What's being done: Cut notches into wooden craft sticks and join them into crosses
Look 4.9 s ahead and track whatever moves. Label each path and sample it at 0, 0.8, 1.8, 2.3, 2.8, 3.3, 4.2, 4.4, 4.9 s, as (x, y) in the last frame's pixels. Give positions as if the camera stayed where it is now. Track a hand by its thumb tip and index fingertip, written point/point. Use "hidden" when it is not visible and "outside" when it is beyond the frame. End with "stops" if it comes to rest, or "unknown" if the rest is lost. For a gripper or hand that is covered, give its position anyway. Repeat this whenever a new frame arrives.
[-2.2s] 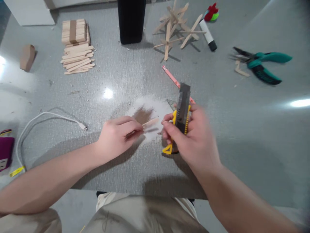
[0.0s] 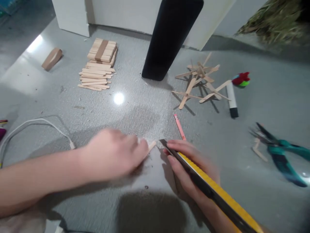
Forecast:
yellow and black utility knife: (211, 189) (188, 196) (214, 177) (218, 174) (233, 175) (255, 176) (193, 176) (190, 173) (213, 182)
wooden craft stick: (149, 149) (153, 160) (154, 160) (150, 152) (146, 144) (146, 142) (141, 148) (141, 148) (143, 146)
left hand: (139, 148)/(137, 148) (113, 232)/(97, 227) (149, 177)/(151, 155) (150, 165)/(159, 149) (148, 156)/(159, 137) (146, 151)/(158, 137) (144, 156)/(154, 144) (144, 154)/(155, 143) (138, 130)/(153, 135)
right hand: (170, 158)/(166, 149) (157, 163)/(152, 154) (175, 158)/(170, 145) (177, 150)/(172, 143) unknown

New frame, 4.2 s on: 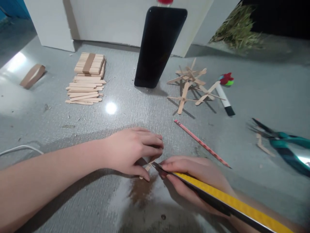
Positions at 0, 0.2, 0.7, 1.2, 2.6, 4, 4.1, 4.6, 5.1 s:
yellow and black utility knife: (225, 202) (219, 197) (252, 206) (242, 203) (190, 193) (185, 192) (187, 193) (213, 187) (221, 188)
wooden craft stick: (148, 167) (147, 166) (149, 164) (149, 167) (150, 169) (150, 170) (151, 170) (148, 169) (154, 163)
left hand: (153, 177)/(161, 159) (153, 175)/(162, 158) (141, 146)/(158, 149) (144, 175)/(167, 158) (154, 180)/(167, 156) (153, 179)/(168, 156) (153, 179)/(168, 156) (153, 165)/(160, 162) (154, 165)/(144, 166)
right hand: (168, 171)/(162, 173) (167, 171)/(162, 173) (177, 179)/(172, 181) (171, 174)/(169, 176) (171, 177)/(165, 180) (169, 176)/(163, 179) (170, 176)/(164, 179) (184, 172)/(180, 170) (188, 171)/(184, 167)

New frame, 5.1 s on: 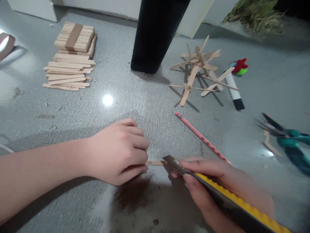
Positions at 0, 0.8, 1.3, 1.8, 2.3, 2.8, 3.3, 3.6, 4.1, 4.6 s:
yellow and black utility knife: (228, 199) (230, 208) (231, 215) (235, 217) (221, 211) (215, 201) (199, 206) (192, 203) (194, 204) (196, 198)
left hand: (147, 165)/(136, 165) (143, 175)/(157, 169) (144, 165)/(154, 166) (151, 163)/(154, 157) (153, 184)/(163, 151) (149, 182)/(162, 150) (150, 180)/(164, 150) stops

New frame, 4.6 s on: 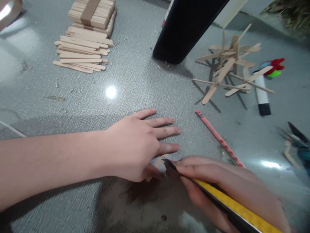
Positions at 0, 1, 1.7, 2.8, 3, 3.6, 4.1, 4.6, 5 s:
yellow and black utility knife: (223, 202) (221, 203) (218, 207) (245, 209) (244, 209) (234, 209) (236, 207) (233, 204) (235, 202)
wooden craft stick: (159, 162) (160, 163) (160, 162) (167, 150) (169, 151) (167, 151) (166, 147) stops
left hand: (161, 174)/(178, 148) (160, 175)/(178, 148) (162, 174)/(179, 148) (159, 173)/(153, 174) (160, 174)/(149, 183) (167, 182)/(157, 174) (162, 174)/(151, 172) (157, 169)/(150, 172) (157, 169)/(151, 168)
right hand: (187, 174)/(179, 176) (188, 175)/(183, 180) (183, 181)/(180, 185) (195, 170)/(189, 169) (194, 171)/(188, 167) (192, 172)/(186, 169) (194, 172)/(190, 170) (189, 168)/(183, 162) (190, 167)/(184, 162)

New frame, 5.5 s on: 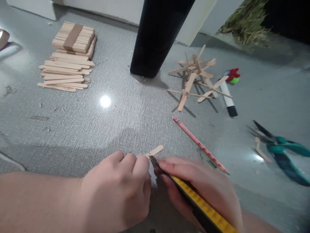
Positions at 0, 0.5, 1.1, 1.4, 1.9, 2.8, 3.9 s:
yellow and black utility knife: (196, 202) (196, 203) (197, 204) (196, 204) (205, 196) (192, 202) (190, 204)
right hand: (169, 174)/(160, 172) (169, 174)/(161, 174) (167, 174)/(157, 173) (167, 175)/(157, 174) (171, 171)/(164, 170) (165, 178)/(157, 176) (164, 178)/(158, 179)

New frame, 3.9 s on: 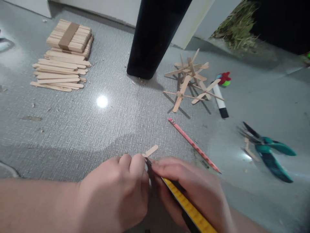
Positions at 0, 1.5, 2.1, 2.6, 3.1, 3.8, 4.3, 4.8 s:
yellow and black utility knife: (184, 205) (194, 198) (184, 203) (204, 196) (221, 200) (217, 200) (212, 201) (205, 203)
wooden craft stick: (145, 155) (145, 156) (145, 156) (145, 156) (143, 164) (147, 172) (149, 172) (152, 168)
left hand: (135, 181)/(137, 176) (133, 181)/(138, 178) (134, 183)/(138, 179) (134, 184)/(140, 178) (142, 160)/(152, 154) (135, 222)/(156, 170) outside/(160, 178) outside/(157, 176)
right hand: (159, 179)/(153, 180) (164, 176)/(156, 173) (159, 178)/(153, 178) (167, 173)/(164, 170) (180, 173)/(180, 168) (177, 173)/(173, 171) (174, 175)/(169, 173) (170, 178)/(163, 174)

